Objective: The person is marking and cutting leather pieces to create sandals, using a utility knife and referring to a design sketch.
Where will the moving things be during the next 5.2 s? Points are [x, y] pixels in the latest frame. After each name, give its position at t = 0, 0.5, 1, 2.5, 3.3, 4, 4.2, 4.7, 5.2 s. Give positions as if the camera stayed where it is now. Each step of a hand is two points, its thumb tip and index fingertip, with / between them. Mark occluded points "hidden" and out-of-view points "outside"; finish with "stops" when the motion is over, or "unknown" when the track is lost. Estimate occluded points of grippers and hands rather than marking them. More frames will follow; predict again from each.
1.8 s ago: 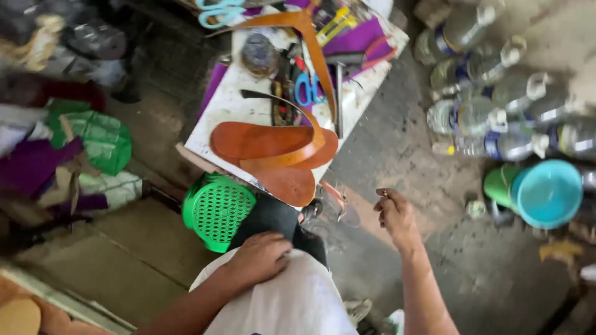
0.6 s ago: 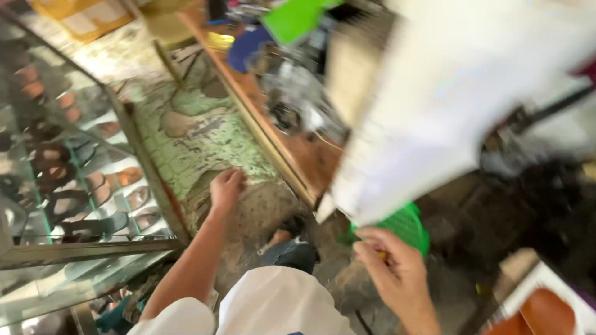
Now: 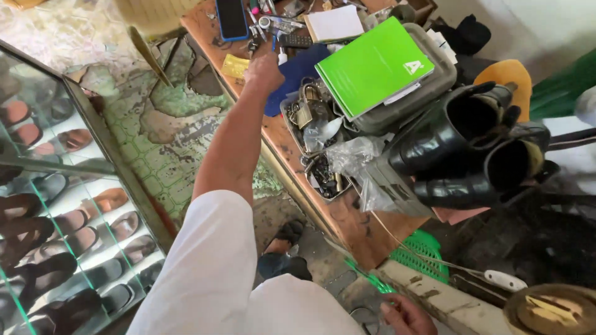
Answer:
blue sole template: [296, 74] [245, 97] outside outside outside outside outside outside outside
left hand: [277, 78]/[275, 65] [230, 145]/[206, 153] outside outside outside outside outside outside outside
right hand: [384, 304]/[382, 300] [368, 307]/[365, 303] outside outside outside outside outside outside outside

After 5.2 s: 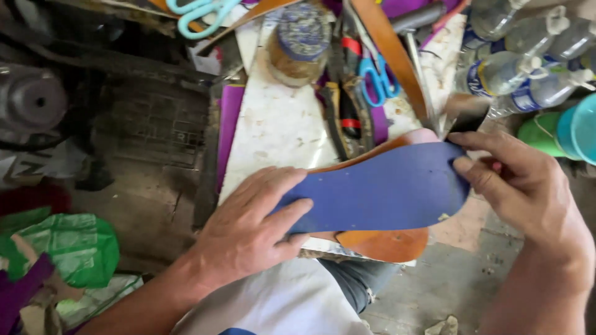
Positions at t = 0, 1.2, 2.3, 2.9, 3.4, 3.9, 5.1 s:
blue sole template: [377, 191] [372, 195] [364, 194] [367, 193] [365, 191] [375, 196] [369, 206]
brown leather sole with strap: [382, 149] [379, 155] [360, 164] [366, 163] [360, 163] [359, 167] hidden
short yellow pencil: [494, 167] [471, 159] hidden [461, 156] [468, 149] [502, 157] [489, 187]
left hand: [304, 222]/[305, 202] [315, 234]/[308, 209] [288, 237]/[281, 225] [295, 236]/[288, 221] [287, 228]/[281, 216] [293, 239]/[281, 218] [272, 225]/[278, 196]
right hand: [460, 168]/[456, 139] [439, 154]/[446, 147] [425, 139]/[434, 142] [429, 142]/[437, 140] [436, 137]/[442, 139] [449, 145]/[461, 147] [448, 165]/[461, 165]

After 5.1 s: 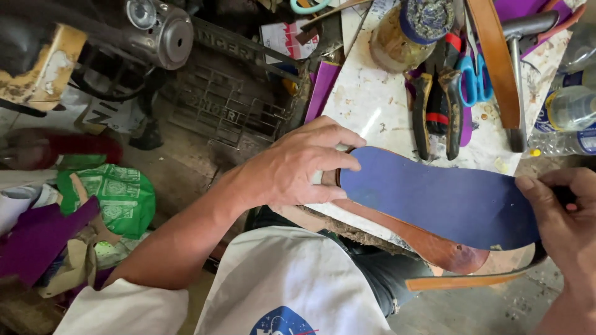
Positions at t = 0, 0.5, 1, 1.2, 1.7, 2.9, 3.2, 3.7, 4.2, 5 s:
blue sole template: [438, 200] [434, 196] [433, 196] [438, 198] [444, 199] [433, 180] [433, 184] [438, 179] [441, 189] [446, 192]
short yellow pencil: [570, 207] [553, 209] [547, 209] [549, 209] hidden [448, 169] [434, 166] [432, 163] [441, 229] [438, 225]
left hand: [344, 197]/[356, 169] [349, 193]/[349, 170] [357, 193]/[362, 178] [376, 203]/[361, 190] [384, 218]/[391, 206] [388, 230]/[409, 201] [387, 235]/[408, 204] [392, 230]/[407, 203] [389, 207]/[393, 197] [382, 201]/[391, 192]
right hand: [525, 178]/[539, 180] [517, 182]/[529, 186] [509, 183]/[527, 188] [510, 182]/[526, 187] outside [436, 162]/[437, 170] [433, 162]/[424, 162] [420, 160]/[420, 159] [439, 226]/[435, 226] [434, 220]/[430, 222]

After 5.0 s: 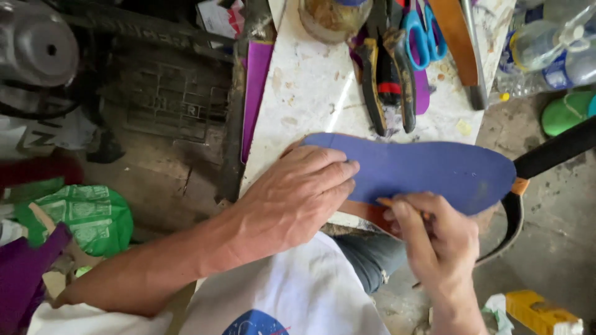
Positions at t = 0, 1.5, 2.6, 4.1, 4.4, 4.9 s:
blue sole template: [408, 173] [430, 189] [425, 94] [401, 93] stops
brown leather sole with strap: hidden [402, 193] [402, 193] [387, 166] [384, 166] [387, 161]
short yellow pencil: [405, 208] [420, 242] [427, 224] [394, 210] [385, 207] [382, 203]
left hand: [343, 194]/[352, 181] [348, 164]/[370, 167] [353, 89]/[353, 80] [336, 196]/[322, 172] [338, 197]/[319, 171] [338, 191]/[318, 172]
right hand: [400, 204]/[397, 205] [424, 238]/[413, 236] [423, 226]/[423, 217] [383, 209]/[381, 201] [375, 206]/[373, 201] [370, 200]/[375, 199]

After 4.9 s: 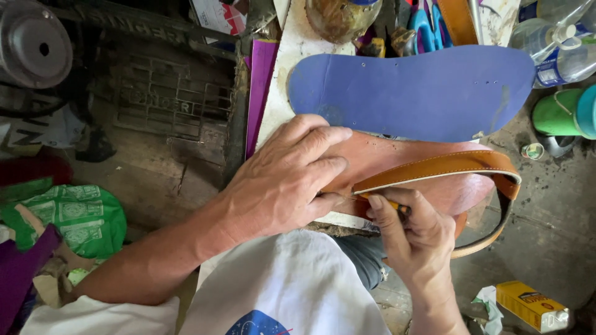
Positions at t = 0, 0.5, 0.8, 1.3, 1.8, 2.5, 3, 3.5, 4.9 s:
brown leather sole with strap: [396, 162] [393, 162] [393, 161] [384, 200] [377, 200] [373, 201] [384, 201] [384, 199] [415, 215]
short yellow pencil: [389, 204] [389, 202] [385, 205] [482, 149] [393, 176] [389, 178] [423, 174] [420, 173] hidden
left hand: [346, 192]/[326, 173] [340, 197]/[325, 173] [343, 193]/[331, 167] [343, 225]/[338, 194] [339, 220]/[331, 197] [340, 227]/[330, 196] [338, 254]/[339, 199] [343, 252]/[343, 195] [348, 247]/[365, 210]
right hand: [377, 200]/[381, 199] [382, 200]/[380, 198] [375, 203]/[380, 200] [489, 149]/[484, 145] [390, 175]/[383, 172] [378, 179]/[382, 176] [426, 164]/[410, 176] [419, 167]/[403, 171] [525, 239]/[528, 234]

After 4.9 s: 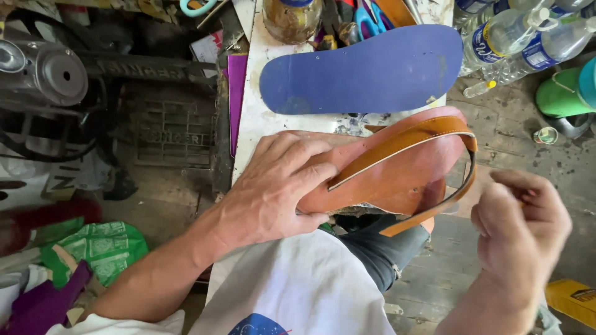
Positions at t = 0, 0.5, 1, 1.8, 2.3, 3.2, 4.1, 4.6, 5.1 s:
blue sole template: [363, 74] [363, 74] [363, 74] [363, 74] [363, 74] [353, 147] [346, 132] stops
brown leather sole with strap: [377, 172] [397, 160] [172, 156] [251, 147] [257, 151] [261, 150] [269, 149] stops
plain brown leather sole: [329, 135] [329, 135] [329, 165] outside outside outside outside outside outside
short yellow pencil: hidden hidden hidden hidden hidden [443, 133] outside hidden hidden
left hand: [325, 214]/[331, 173] [288, 168]/[298, 142] [110, 113]/[40, 51] [218, 75]/[218, 37] [226, 83]/[209, 47] [233, 89]/[213, 47] [239, 87]/[217, 47] [235, 84]/[216, 47] [236, 90]/[213, 45]
right hand: [493, 187]/[496, 182] [534, 202]/[558, 172] [348, 204]/[376, 132] outside outside [418, 143]/[415, 143] outside outside [360, 44]/[361, 46]

